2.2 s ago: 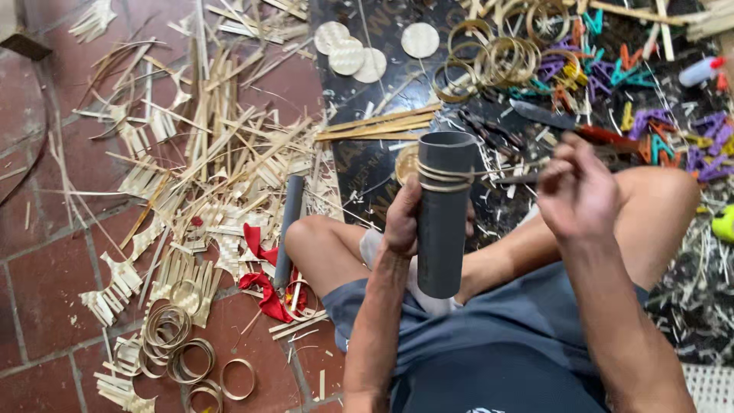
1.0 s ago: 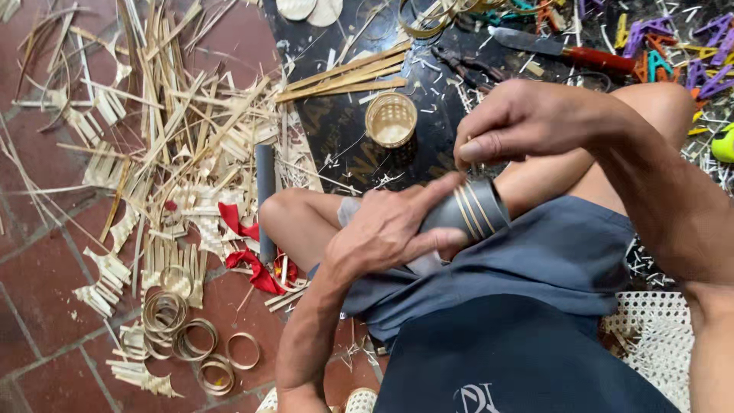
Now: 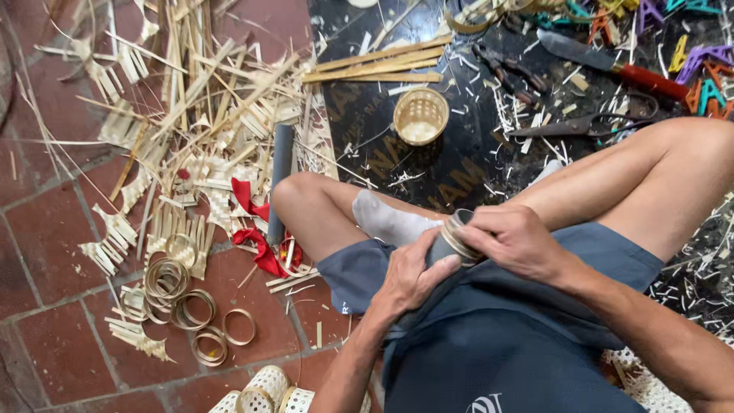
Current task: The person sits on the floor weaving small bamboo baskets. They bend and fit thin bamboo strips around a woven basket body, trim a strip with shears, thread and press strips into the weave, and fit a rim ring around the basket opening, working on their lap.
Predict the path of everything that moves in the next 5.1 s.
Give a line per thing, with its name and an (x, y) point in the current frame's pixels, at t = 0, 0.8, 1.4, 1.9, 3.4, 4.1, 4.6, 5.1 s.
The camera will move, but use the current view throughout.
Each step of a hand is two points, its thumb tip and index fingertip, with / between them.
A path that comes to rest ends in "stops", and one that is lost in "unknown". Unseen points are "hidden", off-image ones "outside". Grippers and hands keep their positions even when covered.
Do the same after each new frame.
short wide grey plastic pipe: (450, 243) (240, 327) (309, 341) stops
long thin bamboo strip: (459, 241) (299, 273) (350, 253) (355, 248) (441, 225) (466, 219) (451, 218) (398, 176)
red-handled knife: (614, 67) (614, 67) (614, 67) (614, 67) (501, 253) (553, 226) (596, 172) (650, 64)
left hand: (454, 259)/(443, 224) (206, 339)/(217, 296) (276, 309)/(264, 320) (324, 166)/(333, 167) (430, 247)/(441, 247) (383, 315)/(392, 316) (318, 374)/(324, 371) (232, 320)/(240, 328)
right hand: (461, 230)/(471, 236) (317, 245)/(305, 234) (360, 260)/(339, 252) (440, 166)/(437, 150) (474, 226)/(446, 201) (527, 186)/(505, 167) (579, 112)/(554, 90) outside

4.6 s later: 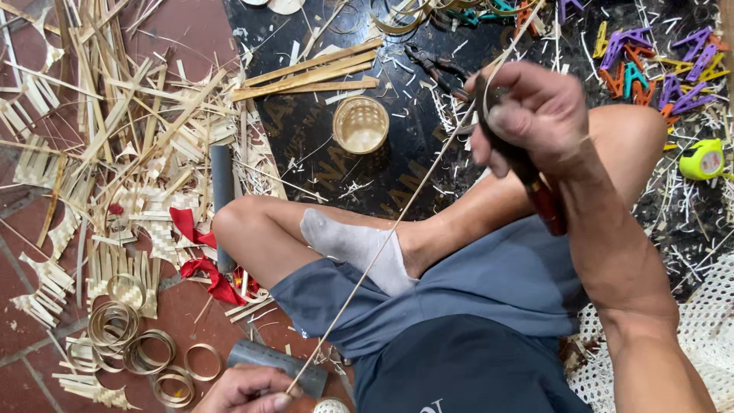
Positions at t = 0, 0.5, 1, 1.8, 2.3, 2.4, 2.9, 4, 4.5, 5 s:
long thin bamboo strip: (396, 224) (334, 190) (251, 144) (382, 186) (372, 209) (371, 199) (381, 206) hidden (304, 136) (396, 200)
red-handled knife: (522, 166) (555, 57) (319, 231) (421, 250) (448, 220) (410, 252) (468, 198) (458, 20) (538, 66) (538, 66)
left hand: (286, 398)/(293, 394) (184, 359)/(195, 366) (222, 176)/(230, 166) (332, 260)/(332, 245) (328, 295)/(326, 275) (337, 274)/(333, 254) (330, 307)/(329, 290) (223, 272)/(222, 258) (273, 197)/(286, 176) (369, 251)/(379, 240)
right hand: (496, 111)/(473, 89) outside (302, 173)/(274, 142) (382, 225)/(362, 206) (407, 200)/(391, 174) (374, 231)/(356, 212) (433, 165)/(416, 143) (443, 15)/outside (471, 21)/(449, 8) (433, 132)/(436, 138)

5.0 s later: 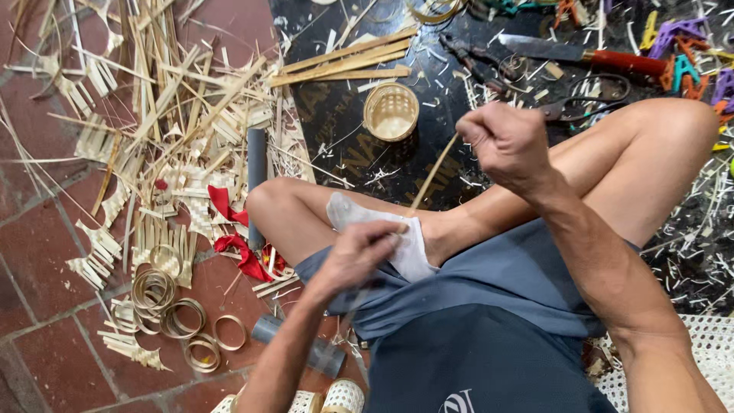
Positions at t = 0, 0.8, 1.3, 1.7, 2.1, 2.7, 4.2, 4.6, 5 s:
long thin bamboo strip: (424, 189) (410, 241) (409, 231) (611, 253) (569, 207) (508, 139) (423, 126) stops
small woven bamboo basket: (391, 111) (391, 111) (391, 111) (391, 111) (400, 163) (406, 180) (406, 186) (409, 189) (411, 191)
left hand: (394, 239)/(405, 230) (410, 257)/(418, 254) (419, 235)/(427, 229) (379, 112)/(363, 98) (390, 152)/(387, 142) (404, 184)/(400, 173) (400, 180)/(399, 185) stops
right hand: (466, 121)/(468, 128) (447, 163)/(450, 163) (456, 147)/(455, 135) (599, 103)/(585, 83) (518, 117)/(492, 102) (445, 165)/(426, 157) (419, 174)/(419, 168) (417, 177)/(418, 174) (430, 172)/(427, 172)

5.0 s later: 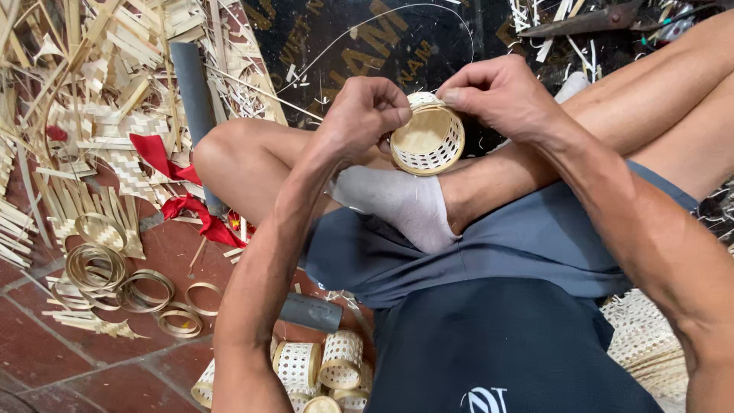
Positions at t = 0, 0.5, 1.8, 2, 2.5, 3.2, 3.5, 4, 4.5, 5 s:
small woven bamboo basket: (427, 135) (425, 138) (420, 119) (415, 116) (417, 150) (399, 146) (396, 169) (405, 181) (415, 189) (410, 186)
left hand: (409, 111)/(405, 114) (396, 124)/(396, 121) (409, 83)/(404, 68) (391, 78)/(392, 55) (385, 127)/(393, 104) (369, 114)/(376, 94) (361, 143)/(375, 120) (377, 151)/(390, 141) (388, 164)/(395, 155) (381, 135)/(391, 129)
right hand: (442, 99)/(436, 98) (428, 110)/(429, 107) (425, 59)/(419, 67) (425, 32)/(423, 39) (424, 110)/(419, 84) (415, 111)/(402, 97) (414, 136)/(397, 125) (423, 151)/(409, 136) (431, 158)/(424, 145) (433, 131)/(427, 117)

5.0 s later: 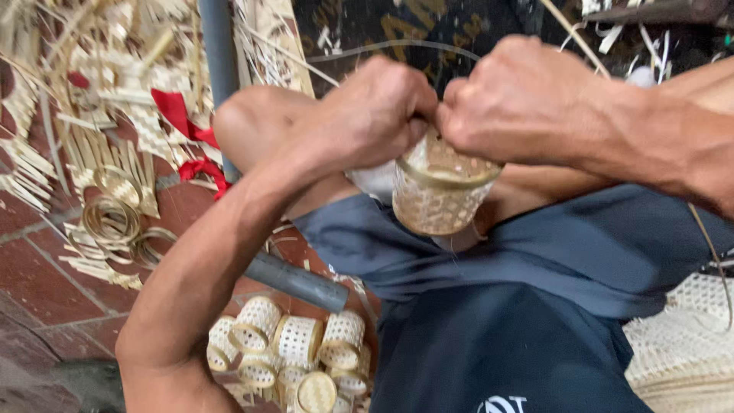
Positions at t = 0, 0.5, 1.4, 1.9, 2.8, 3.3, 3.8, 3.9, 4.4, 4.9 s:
small woven bamboo basket: (445, 181) (441, 235) (448, 161) (424, 138) (423, 202) (424, 203) (416, 223) (424, 227) (425, 202) (407, 193)
left hand: (418, 120)/(430, 115) (420, 246)/(437, 208) (411, 149)/(406, 131) (367, 101)/(384, 89) (429, 208)/(402, 189) (431, 208)/(399, 189) (430, 289)/(380, 171) (440, 278)/(385, 178) (433, 249)/(383, 170) (373, 198)/(373, 170)
right hand: (476, 122)/(472, 106) (471, 229)/(460, 209) (487, 111)/(486, 103) (457, 90)/(456, 75) (403, 243)/(415, 241) (398, 246)/(414, 241) (486, 126)/(476, 115) (486, 126)/(475, 121) (446, 173)/(462, 169) (436, 158)/(455, 172)

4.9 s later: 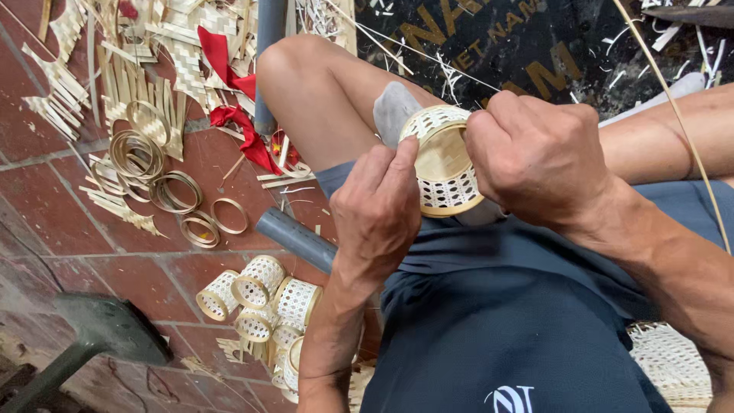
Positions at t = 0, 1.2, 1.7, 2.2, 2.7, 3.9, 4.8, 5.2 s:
long thin bamboo strip: (677, 115) (677, 115) (677, 115) (677, 115) outside outside outside outside
small woven bamboo basket: (442, 162) (440, 189) (436, 175) (470, 84) (488, 28) (505, 80) stops
left hand: (406, 163)/(413, 133) (425, 183)/(417, 181) (411, 186)/(405, 169) (426, 89)/(423, 65) (447, 39)/(440, 10) (470, 63)/(471, 43) (472, 73)/(473, 56) (473, 75)/(475, 57)
right hand: (477, 132)/(494, 146) (454, 166)/(465, 152) (473, 204)/(484, 175) (519, 83)/(532, 63) (589, 4)/outside (561, 37)/(541, 24) (553, 35)/(531, 27) (554, 36)/(533, 31)

